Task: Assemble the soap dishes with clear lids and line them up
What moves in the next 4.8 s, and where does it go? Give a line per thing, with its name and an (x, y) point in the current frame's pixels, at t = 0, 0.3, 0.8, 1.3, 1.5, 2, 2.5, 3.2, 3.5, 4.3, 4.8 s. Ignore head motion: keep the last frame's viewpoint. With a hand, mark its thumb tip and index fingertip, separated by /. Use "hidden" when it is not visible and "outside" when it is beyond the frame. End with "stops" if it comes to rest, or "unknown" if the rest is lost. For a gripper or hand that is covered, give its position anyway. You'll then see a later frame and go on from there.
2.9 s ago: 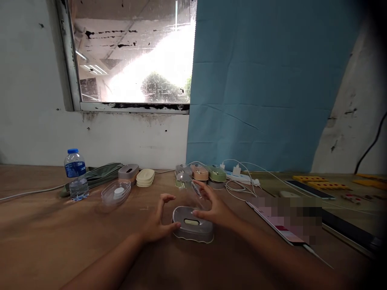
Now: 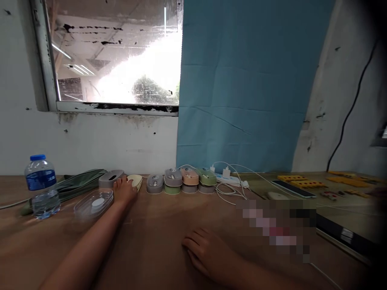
cream soap dish base: (135, 180) (137, 177) (175, 246) (171, 246) (171, 246) (174, 244) (173, 265) stops
gray slotted soap dish insert: (111, 177) (111, 177) (111, 177) (115, 175) (117, 176) (152, 188) (172, 242) (171, 243) (171, 243) (171, 248) (171, 248)
clear lid with sticker: (93, 204) (93, 204) (93, 204) (93, 204) (93, 204) (93, 204) (93, 204) (99, 204) (99, 205) (178, 221) (172, 228)
left hand: (135, 187)/(134, 183) (137, 182)/(136, 182) (156, 266)/(162, 261) (115, 182)/(113, 177) (118, 183)/(115, 180) (142, 205)/(143, 196) (155, 265)/(166, 253) (97, 210)/(95, 212) (98, 195)/(97, 196) (154, 206)/(157, 211) (153, 209)/(153, 224)
right hand: (191, 250)/(182, 246) (198, 250)/(186, 240) (199, 257)/(187, 249) (200, 261)/(187, 256) (200, 261)/(187, 256) (199, 258)/(185, 227) (199, 265)/(183, 246) (201, 265)/(184, 246) (202, 263)/(184, 241) (198, 247)/(187, 226) (194, 247)/(183, 230)

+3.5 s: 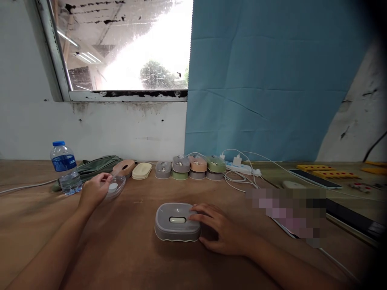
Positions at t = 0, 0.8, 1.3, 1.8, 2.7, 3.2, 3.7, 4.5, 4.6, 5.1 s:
cream soap dish base: (177, 238) (177, 240) (177, 240) (177, 241) (176, 239) (176, 237) (139, 225) hidden hidden hidden
gray slotted soap dish insert: (177, 221) (177, 225) (177, 225) (177, 225) (176, 223) (177, 221) (142, 211) (159, 164) (163, 165) (163, 165)
clear lid with sticker: (113, 186) (185, 202) (178, 208) (177, 217) (176, 217) (178, 214) (142, 205) (159, 160) (163, 161) (163, 161)
left hand: (112, 177)/(111, 179) (161, 188)/(164, 193) (161, 191)/(161, 204) (161, 196)/(159, 209) (160, 195)/(163, 206) (154, 222)/(161, 195) (108, 179)/(109, 178) (111, 181)/(112, 180) (110, 181)/(112, 179) (106, 181)/(106, 180)
right hand: (206, 239)/(190, 220) (203, 226)/(193, 207) (199, 225)/(189, 211) (201, 242)/(188, 215) (198, 242)/(189, 215) (201, 244)/(187, 216) (157, 230)/(146, 204) (155, 171)/(156, 156) (150, 173)/(149, 160) (137, 180)/(138, 175)

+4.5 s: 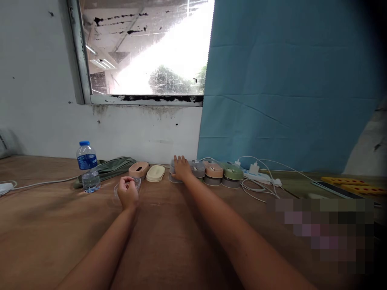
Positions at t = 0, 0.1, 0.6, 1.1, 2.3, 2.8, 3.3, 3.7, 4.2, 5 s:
cream soap dish base: (155, 172) (155, 172) (155, 170) (189, 217) (205, 224) (203, 239) (205, 236) stops
pink slotted soap dish insert: (138, 169) (138, 169) (138, 169) (138, 169) (193, 193) (201, 221) (205, 220) (205, 221) (208, 223) (208, 223)
clear lid with sticker: (133, 186) (133, 186) (133, 186) (133, 186) (133, 186) (133, 186) (140, 179) (146, 172) (217, 209) (226, 208)
left hand: (132, 182)/(133, 181) (131, 181)/(132, 180) (127, 181)/(127, 180) (130, 181)/(129, 180) (181, 205)/(185, 195) (185, 228)/(194, 220) unknown
right hand: (171, 174)/(172, 159) (165, 176)/(165, 162) (153, 182)/(153, 177) (213, 226)/(202, 221) (238, 225)/(230, 210) (234, 247)/(216, 230) (236, 243)/(222, 227) (235, 242)/(221, 222) (227, 234)/(221, 203) (212, 234)/(219, 196)

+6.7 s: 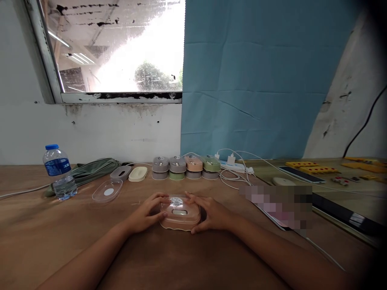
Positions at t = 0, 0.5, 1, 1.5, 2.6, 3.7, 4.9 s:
pink slotted soap dish insert: (180, 214) (182, 215) (182, 215) (179, 218) (138, 177) (144, 172) (144, 172)
clear lid with sticker: (180, 209) (183, 209) (185, 209) (180, 212) (138, 172) (144, 168) (144, 168)
cream soap dish base: (138, 173) (140, 174) (122, 220) (113, 222) (113, 222) (189, 208) (186, 217)
gray slotted soap dish insert: (121, 172) (121, 172) (121, 172) (121, 172) (121, 172) (121, 172) (157, 170)
clear lid with sticker: (107, 191) (107, 191) (107, 191) (107, 191) (107, 191) (113, 190) (95, 204)
left hand: (165, 212)/(171, 204) (142, 183)/(145, 180) (122, 234)/(128, 217) (169, 230)/(175, 205) (118, 182)/(121, 182) (111, 200)/(117, 195) (147, 183)/(146, 176)
right hand: (196, 234)/(184, 201) (197, 238)/(185, 206) (194, 238)/(183, 204) (185, 246)/(180, 210) (141, 182)/(136, 176) (200, 221)/(189, 218) (209, 216)/(200, 201)

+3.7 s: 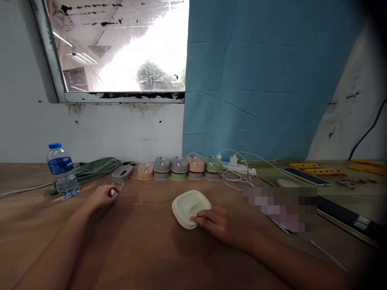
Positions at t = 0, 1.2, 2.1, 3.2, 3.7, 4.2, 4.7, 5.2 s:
cream soap dish base: (191, 209) (189, 217) (186, 234) (186, 234) (187, 235) (187, 238) (158, 198) hidden
gray slotted soap dish insert: (123, 172) (159, 170) (186, 217) (186, 219) (187, 219) (187, 221) (155, 185) (146, 164)
clear lid with sticker: (115, 189) (98, 203) (91, 205) (186, 205) (186, 212) (187, 215) (156, 180) (146, 161)
left hand: (113, 200)/(119, 194) (150, 183)/(148, 176) (119, 200)/(120, 195) (168, 198)/(170, 203) (172, 214)/(175, 202) (174, 244)/(178, 204) (156, 200)/(149, 176) (152, 167)/(139, 158)
right hand: (202, 222)/(191, 219) (212, 217)/(203, 201) (209, 236)/(192, 209) (202, 221)/(194, 200) (204, 235)/(192, 205) (205, 238)/(193, 208) (204, 234)/(195, 199) (206, 234)/(192, 210)

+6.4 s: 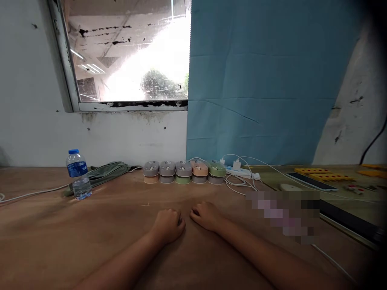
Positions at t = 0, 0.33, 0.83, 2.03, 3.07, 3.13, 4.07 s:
gray slotted soap dish insert: (151, 171) (151, 171) (151, 171) (151, 171) (151, 171) (151, 171) (164, 185)
clear lid with sticker: (151, 166) (151, 166) (151, 166) (151, 166) (151, 166) (151, 166) (163, 181)
left hand: (182, 219)/(179, 222) (178, 216)/(174, 219) (170, 211)/(167, 215) (163, 210)/(160, 214) (161, 197)/(159, 196) (159, 190)/(157, 186) (163, 191)/(155, 181)
right hand: (191, 211)/(196, 218) (192, 211)/(200, 218) (198, 213)/(202, 218) stops

